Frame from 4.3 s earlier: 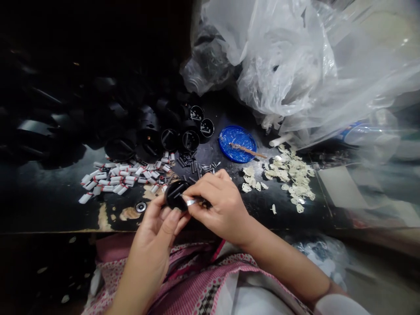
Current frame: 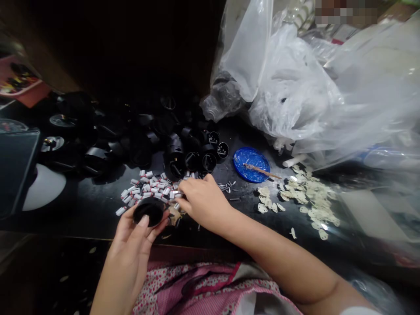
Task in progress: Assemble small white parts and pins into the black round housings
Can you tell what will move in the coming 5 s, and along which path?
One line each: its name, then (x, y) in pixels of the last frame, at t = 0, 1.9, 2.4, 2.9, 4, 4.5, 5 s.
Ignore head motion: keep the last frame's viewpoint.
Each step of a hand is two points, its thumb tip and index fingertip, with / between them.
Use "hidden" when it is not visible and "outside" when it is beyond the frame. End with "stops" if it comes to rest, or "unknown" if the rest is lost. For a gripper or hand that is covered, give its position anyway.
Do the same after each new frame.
black round housing: (149, 212) hidden hidden (197, 206) (207, 216) (196, 230) (172, 203)
small metal-tipped hand tool: (182, 196) (224, 206) (263, 166) (271, 171) (241, 210) (227, 214) (210, 180)
right hand: (178, 196)/(182, 193) (216, 205)/(218, 200) (260, 165)/(260, 167) (259, 168)/(263, 173) (228, 220)/(220, 212) (212, 224)/(206, 223) (209, 183)/(208, 182)

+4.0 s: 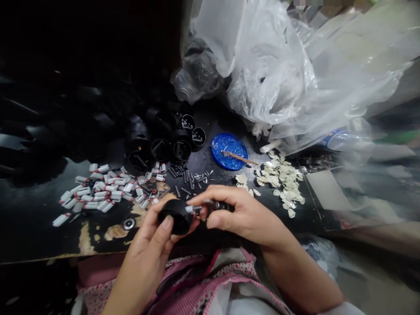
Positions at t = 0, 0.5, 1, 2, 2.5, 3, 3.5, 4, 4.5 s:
black round housing: (175, 216) (163, 233) (129, 205) hidden hidden (99, 218) (127, 211) (184, 235) (148, 213)
small metal-tipped hand tool: (211, 207) (197, 212) (183, 172) (165, 211) (208, 225) (183, 172) (203, 182) (184, 192) (193, 190)
left hand: (171, 215)/(171, 200) (157, 233)/(159, 218) (132, 198)/(134, 186) unknown
right hand: (196, 221)/(188, 211) (178, 227)/(172, 226) (181, 176)/(181, 174) (154, 216)/(144, 217) (194, 222)/(182, 222) (185, 179)/(171, 162) (195, 185)/(184, 179) (182, 195)/(184, 192) (189, 194)/(188, 191)

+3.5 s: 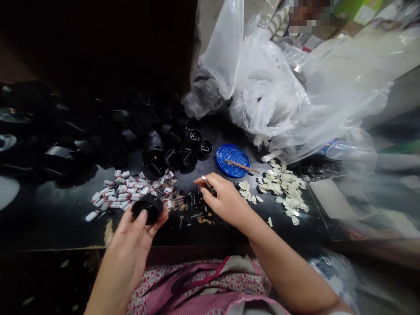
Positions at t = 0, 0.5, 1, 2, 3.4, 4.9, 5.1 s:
black round housing: (148, 208) (193, 233) (164, 211) (168, 211) (180, 223) hidden hidden
small metal-tipped hand tool: (209, 186) (193, 196) (201, 194) (200, 210) (211, 223) (210, 238) (229, 193)
left hand: (147, 207)/(150, 202) (191, 228)/(192, 217) (164, 209)/(168, 202) (169, 211)/(169, 201) (179, 215)/(179, 209) unknown
right hand: (203, 189)/(193, 184) (191, 198)/(193, 196) (197, 197)/(196, 195) (191, 208)/(186, 207) (197, 220)/(194, 219) (211, 244)/(201, 252) (222, 199)/(218, 198)

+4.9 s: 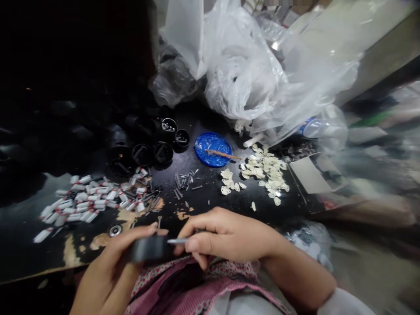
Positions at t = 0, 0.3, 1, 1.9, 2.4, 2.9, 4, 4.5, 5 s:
black round housing: hidden hidden (159, 211) (172, 207) (177, 207) hidden (168, 211) (165, 223) hidden
small metal-tipped hand tool: (184, 241) (208, 185) (192, 203) (181, 221) (229, 178) (225, 192) (184, 220) (184, 234) (159, 245)
small flat white plate: hidden hidden hidden hidden hidden (205, 198) (172, 213) (168, 222) hidden
right hand: (183, 248)/(174, 257) (201, 193)/(196, 192) (181, 206)/(183, 207) (183, 213)/(182, 215) (219, 180)/(211, 179) (209, 193)/(207, 194) (179, 217)/(174, 219) (169, 237)/(169, 239) (141, 258)/(135, 261)

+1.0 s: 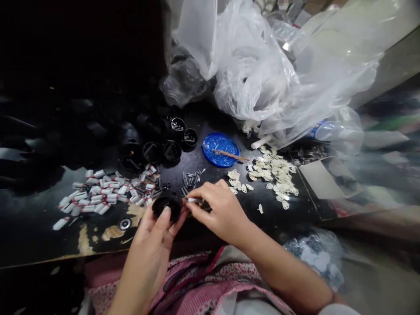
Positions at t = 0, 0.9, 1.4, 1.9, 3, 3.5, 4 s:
black round housing: (166, 207) (179, 205) (183, 205) hidden (174, 209) (171, 220) hidden
small metal-tipped hand tool: (198, 202) (187, 219) (236, 179) (231, 192) (191, 218) (191, 231) (166, 241)
small flat white plate: hidden hidden hidden (211, 198) (179, 210) (175, 220) hidden
left hand: (170, 205)/(168, 191) (182, 213)/(175, 201) (181, 214)/(177, 199) unknown
right hand: (188, 204)/(189, 205) (189, 211)/(188, 213) (225, 181)/(218, 179) (215, 193)/(214, 193) (186, 215)/(181, 217) (175, 233)/(175, 236) (149, 252)/(143, 254)

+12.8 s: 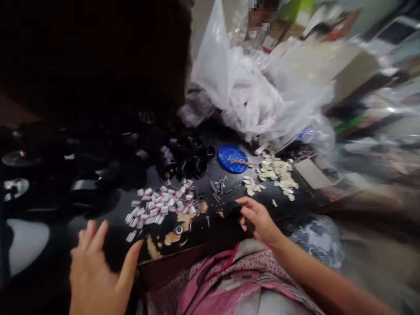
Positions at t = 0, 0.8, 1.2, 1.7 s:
black round housing: (234, 213) (232, 211) (236, 207) (255, 200)
small metal-tipped hand tool: (248, 219) (247, 211) (248, 204) (264, 192)
pile of white and red cylindrical parts: (159, 205) (186, 199) (185, 200) (191, 192)
right hand: (239, 209)/(233, 206) (241, 208)/(233, 207) (241, 201)/(233, 206) (261, 194)/(251, 193)

